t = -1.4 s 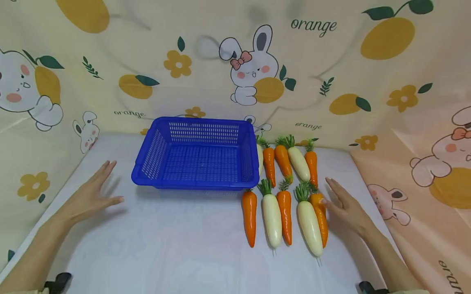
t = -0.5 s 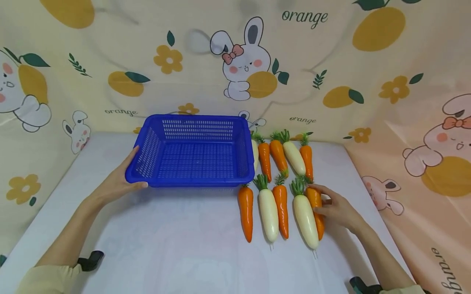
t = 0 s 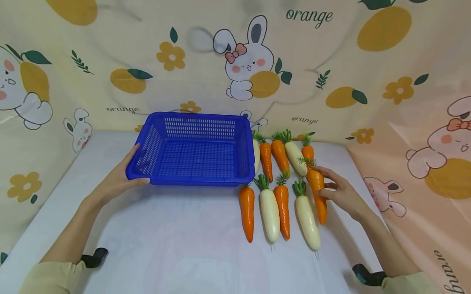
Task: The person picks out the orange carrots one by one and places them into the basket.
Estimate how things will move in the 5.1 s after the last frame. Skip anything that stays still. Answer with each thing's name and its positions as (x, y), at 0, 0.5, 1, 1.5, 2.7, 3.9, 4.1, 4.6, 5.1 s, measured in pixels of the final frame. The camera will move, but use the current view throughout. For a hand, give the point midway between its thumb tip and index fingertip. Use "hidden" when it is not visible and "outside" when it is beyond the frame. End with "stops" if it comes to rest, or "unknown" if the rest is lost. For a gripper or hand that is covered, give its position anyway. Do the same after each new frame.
yellowish orange toy carrot: (318, 191) (288, 162) (249, 148) (211, 144) (163, 155) stops
right hand: (317, 179) (290, 149) (250, 134) (212, 130) (168, 146) (207, 137) (229, 137) (268, 136) (303, 140)

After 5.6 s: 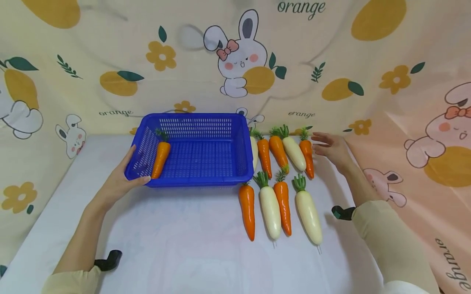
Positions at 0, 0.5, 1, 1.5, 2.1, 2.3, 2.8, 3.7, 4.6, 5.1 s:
orange toy carrot with light green leaves: (308, 157) (306, 156) (308, 154) (292, 146) (253, 136) (236, 136) (203, 144) (173, 159) stops
right hand: (316, 140) (307, 146) (309, 143) (296, 132) (255, 123) (238, 124) (204, 134) (174, 151) (200, 138) (237, 143)

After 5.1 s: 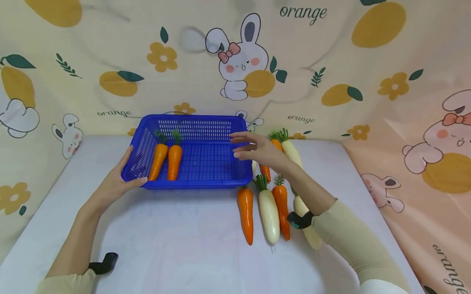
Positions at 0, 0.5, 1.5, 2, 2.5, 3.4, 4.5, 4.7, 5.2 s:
orange toy carrot: (282, 210) (282, 210) (283, 212) (281, 206) (281, 191) (244, 148) (188, 157) (185, 161) (186, 161)
right hand: (236, 145) (271, 155) (284, 194) (280, 191) (283, 176) (245, 135) (191, 149) stops

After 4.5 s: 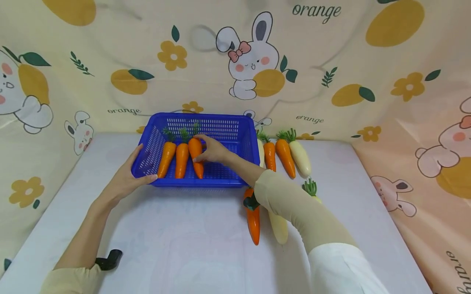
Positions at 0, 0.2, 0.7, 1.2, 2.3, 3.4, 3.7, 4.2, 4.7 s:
yellowish orange toy carrot: (285, 156) (285, 156) (285, 156) (285, 156) (285, 156) (278, 157) (281, 154) (270, 143) (236, 145)
right hand: (198, 148) (194, 152) (198, 151) (222, 137) (288, 138) (280, 149) (284, 145) (272, 133) (236, 134)

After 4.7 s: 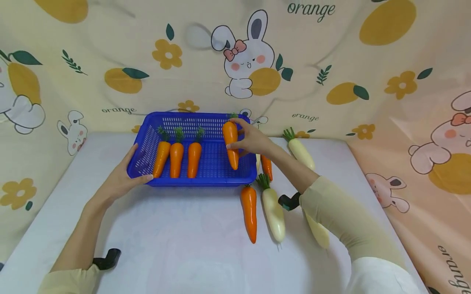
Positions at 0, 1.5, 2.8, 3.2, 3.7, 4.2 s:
yellowish orange toy carrot: (232, 144) (202, 157) stops
orange toy carrot: (267, 167) (267, 167) (267, 167) (267, 167) (270, 160) (271, 152)
right hand: (233, 133) (212, 147) (269, 135) (271, 144) (266, 150) (272, 139)

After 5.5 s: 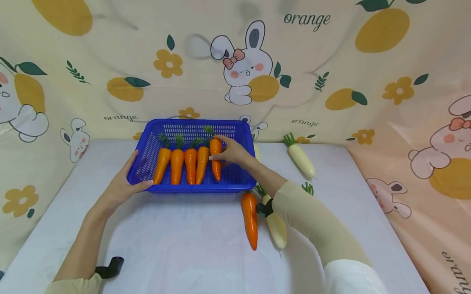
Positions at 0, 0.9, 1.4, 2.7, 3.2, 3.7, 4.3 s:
orange toy carrot: (249, 217) (249, 217) (249, 217) (249, 222) (252, 223) (269, 190) (240, 153)
right hand: (216, 148) (220, 149) (242, 157) (247, 209) (250, 206) (268, 174) (238, 140)

